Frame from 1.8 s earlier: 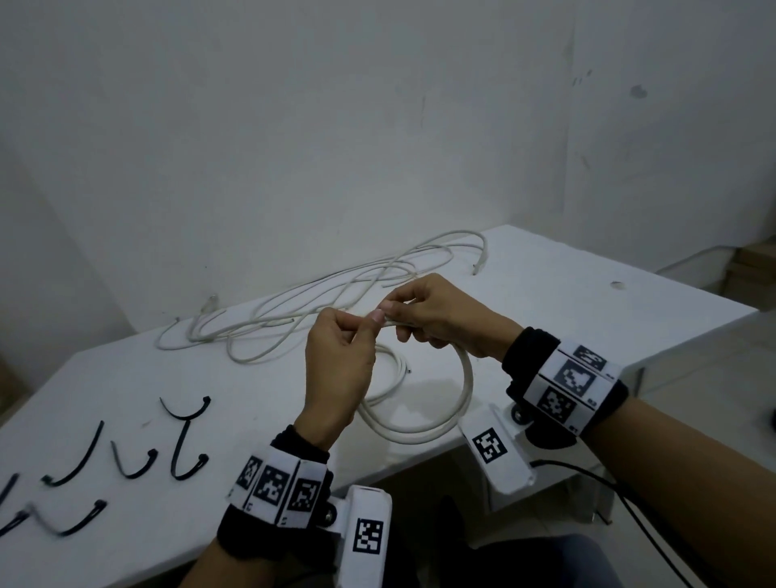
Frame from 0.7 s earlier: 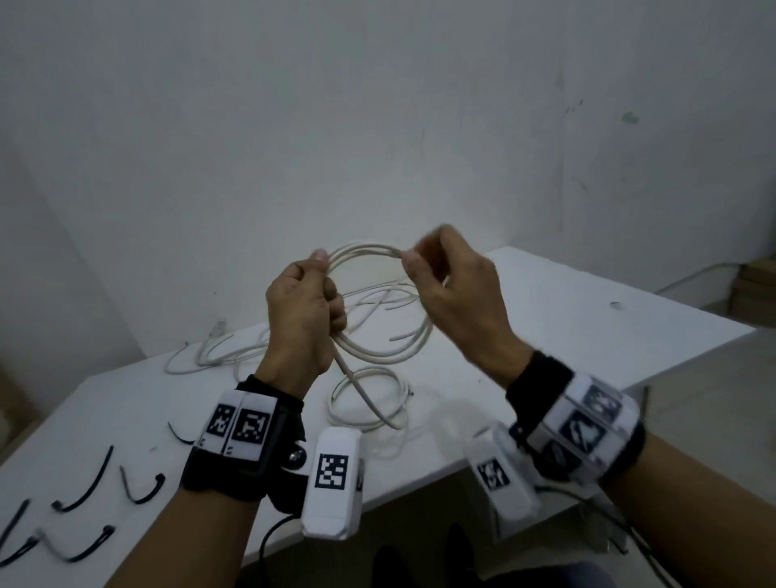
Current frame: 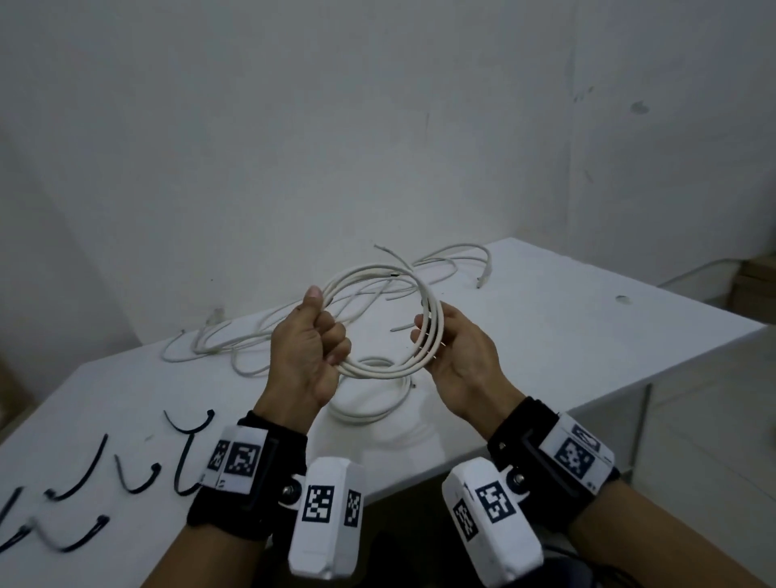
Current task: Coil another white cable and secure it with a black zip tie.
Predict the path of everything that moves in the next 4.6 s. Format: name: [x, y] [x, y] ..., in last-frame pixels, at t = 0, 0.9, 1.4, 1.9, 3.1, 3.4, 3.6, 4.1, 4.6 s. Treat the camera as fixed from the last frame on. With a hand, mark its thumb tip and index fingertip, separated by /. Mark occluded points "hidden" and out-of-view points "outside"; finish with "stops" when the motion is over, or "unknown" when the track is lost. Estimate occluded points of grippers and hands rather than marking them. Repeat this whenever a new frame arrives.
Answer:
coiled white cable: [382, 320] [392, 350] [394, 347] [395, 347] [404, 365] [393, 364] stops
left hand: [316, 288]/[311, 312] [328, 302]/[325, 323] [331, 307]/[326, 328] [336, 305]/[327, 326] [346, 306]/[340, 326] [338, 306]/[329, 326] [338, 309]/[330, 330] [329, 312]/[320, 333] [331, 312]/[323, 335]
right hand: [434, 319]/[424, 307] [412, 336]/[401, 347] [421, 313]/[419, 333] [411, 313]/[417, 312] [391, 330]/[402, 317] [440, 317]/[449, 353] [435, 361]/[437, 403] [439, 325]/[412, 349] [431, 318]/[411, 347]

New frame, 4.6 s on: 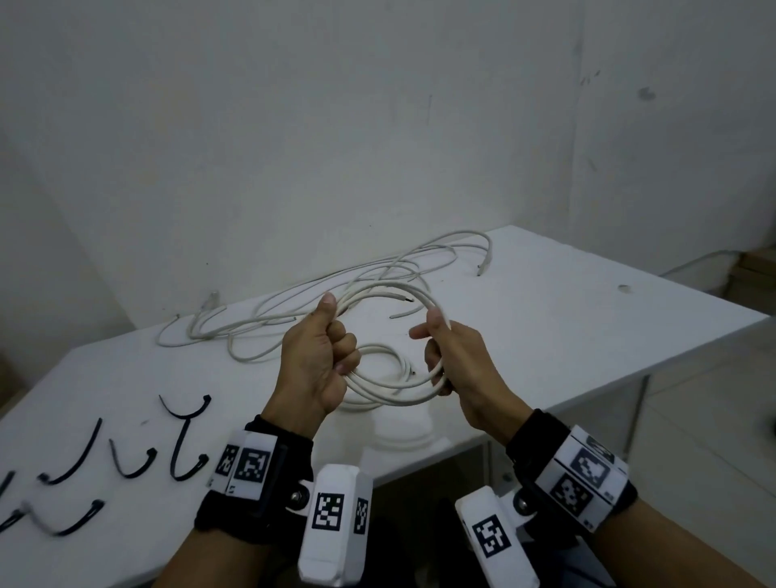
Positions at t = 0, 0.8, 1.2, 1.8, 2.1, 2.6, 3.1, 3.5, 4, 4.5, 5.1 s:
coiled white cable: [392, 344] [403, 356] [402, 358] [400, 365] [399, 361] [386, 376] [373, 393] [360, 378] [366, 340] [362, 343] [368, 351]
left hand: [331, 296]/[323, 319] [349, 312]/[351, 327] [380, 321]/[370, 316] [356, 312]/[359, 306] [359, 322]/[351, 327] [346, 319]/[342, 325] [352, 320]/[347, 328] [339, 312]/[322, 316] [318, 304]/[311, 309] [311, 314]/[312, 319] [300, 311]/[308, 298]
right hand: [434, 303]/[413, 333] [416, 293]/[412, 318] [421, 280]/[419, 306] [417, 290]/[411, 342] [413, 292]/[419, 314] [378, 318]/[383, 272] [363, 335]/[367, 296] [385, 327]/[398, 311] [381, 397]/[371, 413] [415, 364]/[409, 351] [422, 341]/[416, 332]

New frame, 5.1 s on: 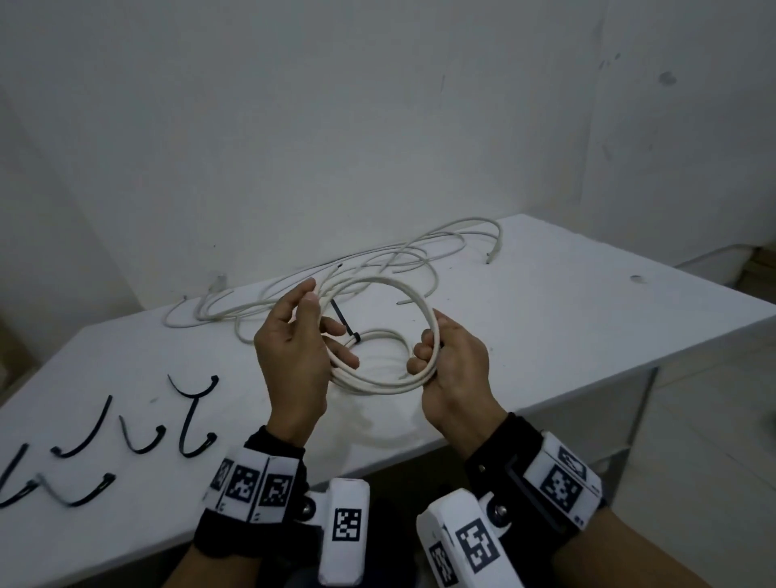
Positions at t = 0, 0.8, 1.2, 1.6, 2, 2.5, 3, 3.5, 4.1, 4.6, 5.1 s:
coiled white cable: [377, 335] [383, 353] [385, 348] [391, 365] [387, 367] [392, 368] [389, 386] [385, 381] [357, 357] [347, 349] [284, 335]
left hand: [310, 293]/[317, 280] [327, 314]/[334, 301] [325, 312]/[337, 303] [332, 319]/[346, 317] [325, 320]/[342, 323] [334, 320]/[352, 315] [347, 325]/[364, 325] [366, 323]/[367, 323] [312, 303]/[322, 321] [319, 281]/[320, 292] [266, 269]/[265, 280]
right hand: [432, 326]/[426, 316] [428, 311]/[415, 331] [420, 298]/[417, 315] [406, 310]/[414, 308] [402, 311]/[399, 316] [408, 293]/[403, 324] [376, 322]/[388, 311] [395, 313]/[397, 324] [400, 316]/[385, 342] [381, 334]/[375, 353] [364, 344]/[372, 348]

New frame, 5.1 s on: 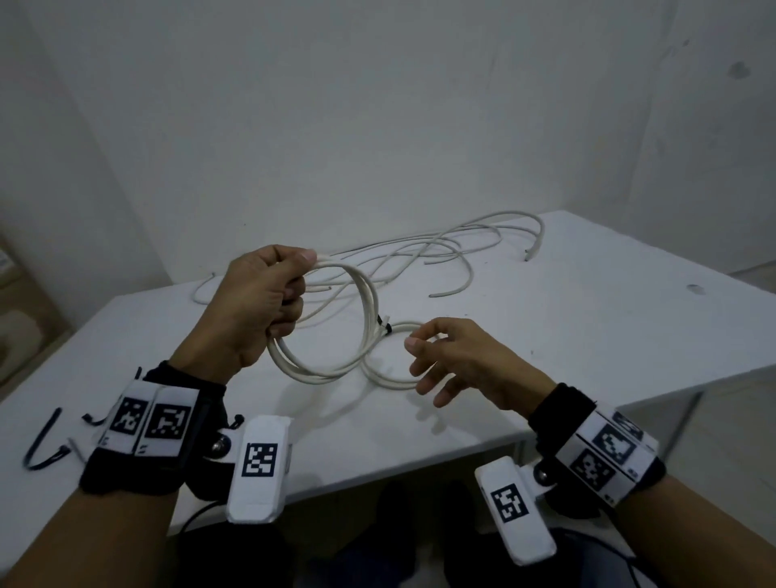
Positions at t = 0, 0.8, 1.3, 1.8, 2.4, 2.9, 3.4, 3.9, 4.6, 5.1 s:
coiled white cable: [323, 323] [155, 358] [160, 358] [310, 324] [424, 336] [436, 345] [427, 344] [430, 350] [429, 357] [431, 362]
black zip tie: [209, 421] [209, 421] [252, 436] [394, 396] [417, 257] [421, 263] [450, 297] [455, 303] [458, 309] [460, 312]
left hand: [309, 252]/[308, 263] [127, 282]/[140, 291] [135, 282]/[147, 290] [290, 251]/[306, 260] [419, 258]/[417, 262] [425, 257]/[430, 237] [421, 270]/[450, 247] [422, 276]/[454, 259] [425, 284]/[449, 265] [424, 288]/[450, 271]
right hand: [405, 338]/[410, 343] [242, 411]/[237, 399] [273, 451]/[275, 444] [417, 372]/[417, 378] [456, 274]/[450, 265] [457, 274]/[465, 277] [459, 259]/[459, 261] [461, 265]/[464, 273] [460, 270]/[466, 271] [456, 274]/[465, 277]

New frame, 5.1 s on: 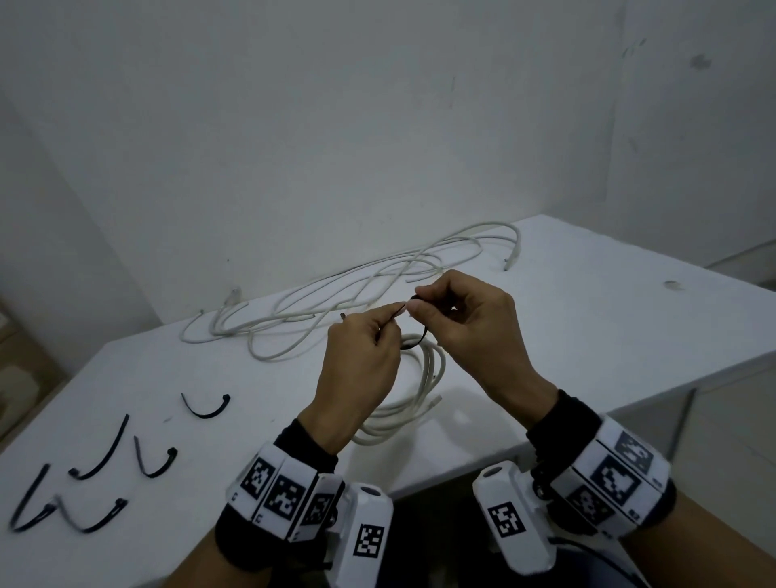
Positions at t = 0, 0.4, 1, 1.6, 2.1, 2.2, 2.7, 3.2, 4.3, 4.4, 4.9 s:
coiled white cable: [398, 390] [402, 394] [400, 397] [404, 397] [406, 400] [407, 402] [412, 406] [418, 411] [423, 403] [422, 400] [424, 413]
black zip tie: [422, 338] [428, 341] [428, 347] [430, 351] [432, 354] [431, 356] [422, 354] [411, 363] [394, 292] [397, 285] [376, 301]
left hand: [384, 317]/[409, 297] [385, 325]/[411, 310] [381, 329]/[403, 308] [387, 333]/[407, 311] [390, 335]/[413, 316] [391, 335]/[413, 319] [396, 330]/[431, 325] [415, 330]/[426, 314] [401, 331]/[410, 335] [400, 331]/[402, 335] [391, 338]/[376, 354]
right hand: [410, 303]/[420, 305] [416, 313]/[425, 310] [424, 322]/[437, 327] [424, 327]/[434, 332] [424, 330]/[432, 332] [421, 331]/[429, 333] [409, 323]/[418, 327] [390, 318]/[412, 323] [386, 290]/[399, 303] [390, 282]/[404, 298] [384, 272]/[389, 295]

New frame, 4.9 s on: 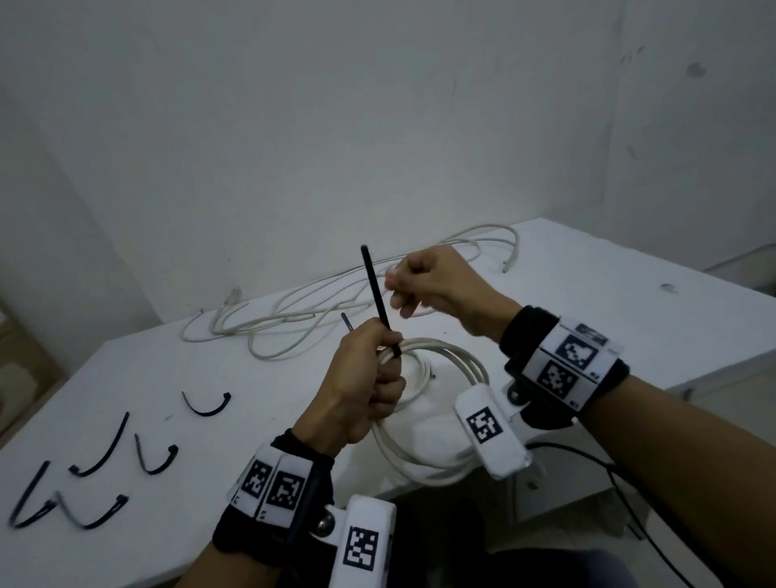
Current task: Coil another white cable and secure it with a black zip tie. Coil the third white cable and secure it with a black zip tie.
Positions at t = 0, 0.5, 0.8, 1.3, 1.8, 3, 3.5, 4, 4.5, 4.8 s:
coiled white cable: [426, 410] [410, 383] [402, 380] [408, 395] [401, 389] [382, 361] [388, 372] stops
black zip tie: [378, 299] [328, 289] [315, 288] [322, 305] [324, 308] [334, 308] [342, 331] stops
left hand: [393, 336]/[379, 351] [354, 320]/[338, 332] [344, 317]/[337, 335] [346, 335]/[351, 337] [356, 328]/[356, 336] [358, 366]/[337, 348] [358, 415]/[377, 381] [360, 404]/[370, 365] [315, 318]/[315, 310] [324, 326]/[318, 330]
right hand: [387, 272]/[391, 294] [441, 328]/[443, 347] [427, 330]/[437, 345] [430, 342]/[436, 362] [438, 377]/[435, 350] [415, 347]/[417, 346] [412, 371]/[426, 360] [402, 362]/[418, 339] [396, 299]/[388, 304] [362, 282]/[339, 285]

